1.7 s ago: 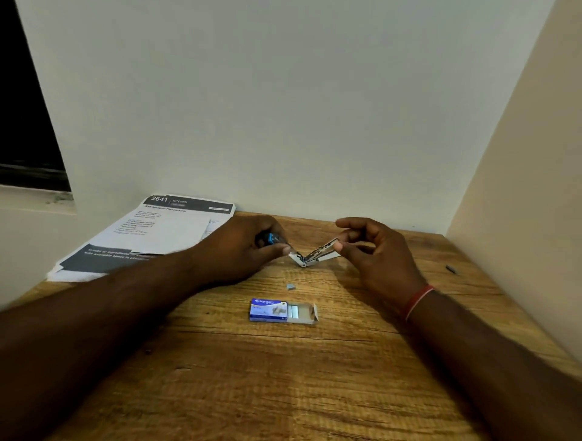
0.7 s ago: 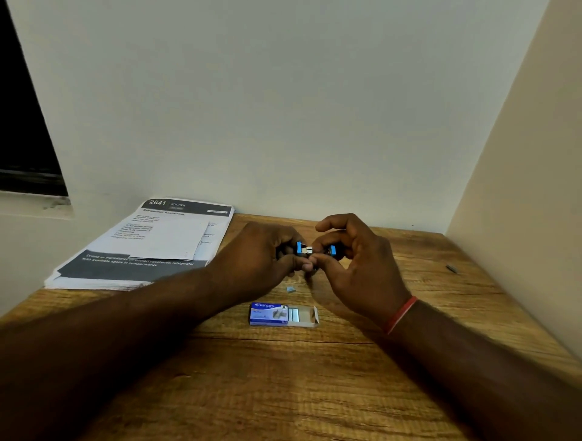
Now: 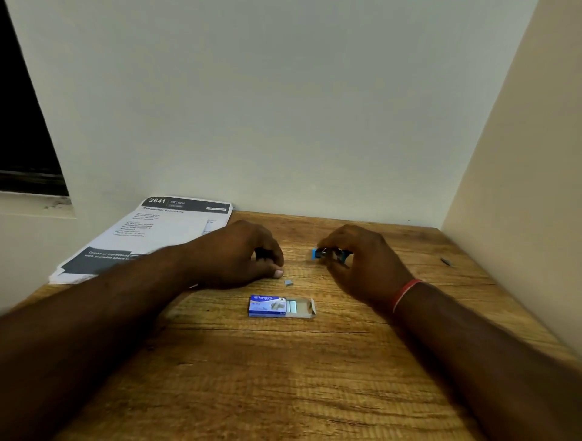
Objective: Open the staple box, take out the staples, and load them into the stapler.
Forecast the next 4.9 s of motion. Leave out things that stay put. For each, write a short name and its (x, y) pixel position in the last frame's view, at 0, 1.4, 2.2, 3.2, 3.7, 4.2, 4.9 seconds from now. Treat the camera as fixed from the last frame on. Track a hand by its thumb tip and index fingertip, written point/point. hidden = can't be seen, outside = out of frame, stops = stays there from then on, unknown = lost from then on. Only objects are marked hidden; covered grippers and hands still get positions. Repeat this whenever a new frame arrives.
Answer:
small metal stapler with blue tips: (329, 255) (306, 261) stops
blue staple box: (278, 306) (278, 306) (280, 307) (275, 302) (275, 303) (274, 303) (302, 278)
left hand: (281, 271)/(280, 266) (275, 275)/(260, 277) (265, 309)/(264, 289) (254, 310)/(265, 287) (255, 311)/(265, 288) (254, 311)/(266, 289) (273, 310)/(287, 274)
right hand: (327, 256)/(318, 244) (299, 276)/(286, 227) (291, 300)/(270, 227) (301, 315)/(286, 270) (291, 315)/(282, 244) (290, 313)/(292, 299) (316, 288)/(312, 270)

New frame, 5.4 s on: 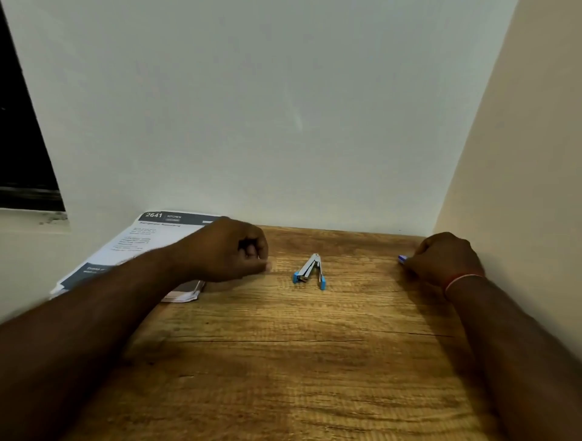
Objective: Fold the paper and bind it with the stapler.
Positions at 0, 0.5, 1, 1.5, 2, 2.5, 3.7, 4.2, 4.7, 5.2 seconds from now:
small white folded paper: (170, 237) (170, 237) (174, 244) (251, 193) (295, 229) (299, 226) (299, 219) (295, 231) (287, 257) (283, 263)
left hand: (269, 269)/(261, 262) (157, 221)/(114, 239) (183, 248)/(145, 251) (226, 195)/(226, 201) (263, 226)/(264, 231) (270, 224)/(270, 231) (271, 224)/(272, 231) (273, 224)/(273, 224) (285, 245)/(284, 241) (292, 251)/(281, 228)
right hand: (404, 266)/(417, 264) (398, 250)/(407, 253) (329, 253)/(338, 248) (315, 237)/(315, 223) (322, 237)/(317, 244) (324, 239)/(318, 244) (321, 239)/(320, 243) (320, 240)/(333, 225) (309, 248)/(307, 232) (313, 247)/(312, 238)

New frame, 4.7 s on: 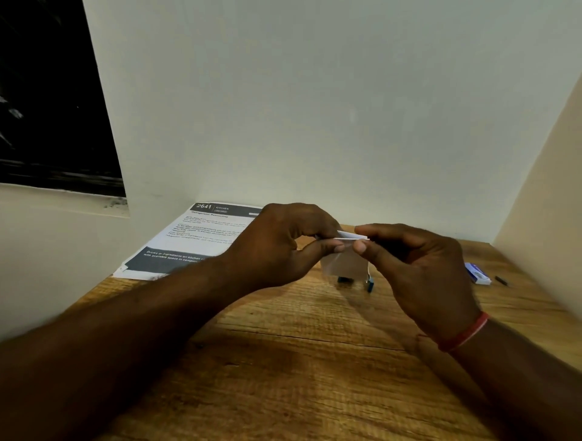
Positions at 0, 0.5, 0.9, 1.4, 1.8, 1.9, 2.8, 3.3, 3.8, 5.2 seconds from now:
small white folded paper: (346, 255) (342, 261) (334, 264) (331, 278) (328, 280) (327, 280) (350, 255) (353, 256) (346, 260) (335, 271)
left hand: (336, 242)/(334, 238) (343, 248)/(331, 223) (344, 232)/(337, 238) (343, 242)/(348, 254) (343, 243)/(349, 255) (344, 243)/(352, 252) (342, 238)/(332, 234) (332, 238)/(329, 233) (333, 244)/(327, 232) (342, 243)/(354, 243)
right hand: (363, 246)/(361, 229) (366, 246)/(366, 236) (367, 243)/(362, 230) (372, 256)/(358, 239) (372, 257)/(359, 244) (369, 257)/(358, 244) (370, 243)/(369, 239) (375, 243)/(376, 237) (372, 242)/(374, 240) (382, 247)/(363, 235)

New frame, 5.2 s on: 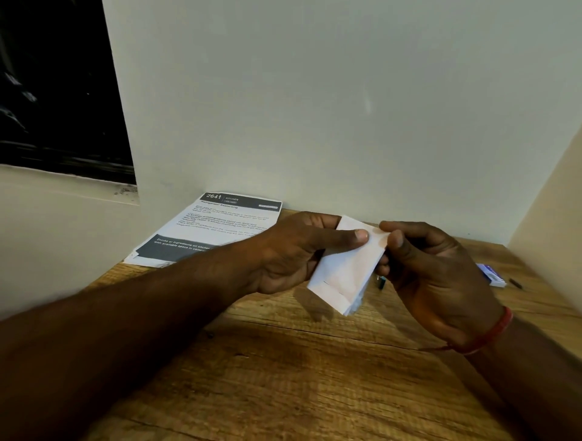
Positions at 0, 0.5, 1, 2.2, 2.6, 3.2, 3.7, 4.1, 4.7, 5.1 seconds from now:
small white folded paper: (349, 266) (350, 269) (351, 245) (353, 271) (377, 261) (395, 237) (356, 246) (359, 243) (357, 235) (358, 231)
left hand: (356, 238)/(367, 238) (356, 238)/(369, 243) (364, 230)/(357, 231) (361, 230)/(362, 230) (357, 243)/(354, 246) (327, 221)/(323, 233) (345, 245)/(352, 196) (348, 257)/(356, 232) (353, 246)/(357, 217) (354, 243)/(358, 212)
right hand: (403, 243)/(380, 230) (409, 246)/(387, 235) (377, 248)/(375, 232) (376, 242)/(372, 240) (400, 225)/(399, 230) (427, 215)/(422, 221) (365, 249)/(369, 232) (367, 251)/(376, 224) (356, 262)/(376, 220) (364, 256)/(373, 223)

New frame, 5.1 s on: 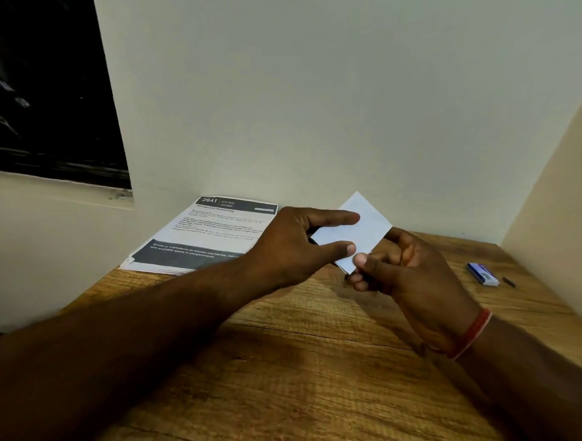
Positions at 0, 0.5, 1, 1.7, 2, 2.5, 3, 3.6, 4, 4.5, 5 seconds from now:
small metal stapler with blue tips: (365, 280) (365, 280) (365, 280) (354, 279) (354, 263) (354, 263) (359, 250) (338, 267) (350, 261) (368, 248) (368, 248)
small white folded paper: (352, 233) (354, 239) (331, 217) (328, 225) (324, 223) (323, 221) (324, 233) (338, 242) (341, 241) (338, 239) (335, 239)
left hand: (348, 245)/(352, 215) (350, 254)/(355, 224) (327, 224)/(316, 194) (322, 223)/(315, 207) (320, 220)/(312, 201) (322, 225)/(324, 204) (327, 241)/(326, 219) (336, 257)/(342, 225) (338, 264)/(351, 218) (335, 242)/(339, 199) (330, 239)/(334, 236)
right hand: (358, 258)/(367, 225) (396, 235)/(409, 215) (371, 250)/(370, 244) (363, 290)/(356, 273) (363, 275)/(361, 257) (373, 267)/(370, 256) (371, 254)/(373, 243) (349, 277)/(355, 265) (359, 264)/(352, 264) (366, 256)/(368, 234) (366, 256)/(366, 230)

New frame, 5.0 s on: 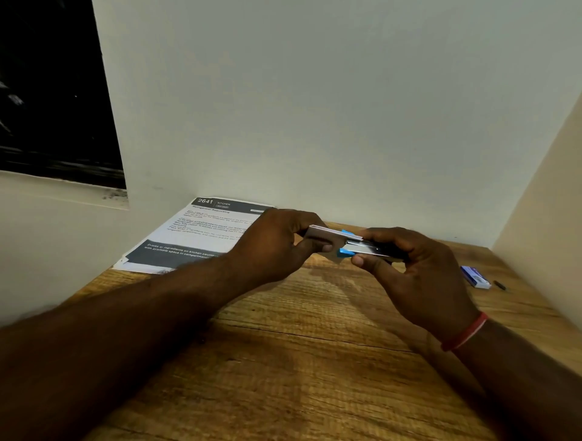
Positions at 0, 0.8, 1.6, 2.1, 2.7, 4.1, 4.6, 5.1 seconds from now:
small metal stapler with blue tips: (366, 247) (366, 246) (361, 249) (362, 249) (373, 264) (380, 273) stops
small white folded paper: (331, 241) (327, 238) (323, 246) (322, 244) (318, 245) (342, 253) (345, 260) (347, 265)
left hand: (326, 242)/(330, 238) (322, 239)/(325, 236) (347, 262)/(346, 234) (346, 263)/(342, 229) (315, 222)/(312, 213) (347, 231)/(339, 241) (344, 235)/(344, 243) (349, 235)/(350, 240)
right hand: (361, 258)/(362, 232) (364, 257)/(366, 231) (354, 261)/(362, 236) (356, 258)/(362, 236) (363, 267)/(366, 260) (345, 254)/(343, 229) (360, 246)/(353, 237) (364, 239)/(355, 241)

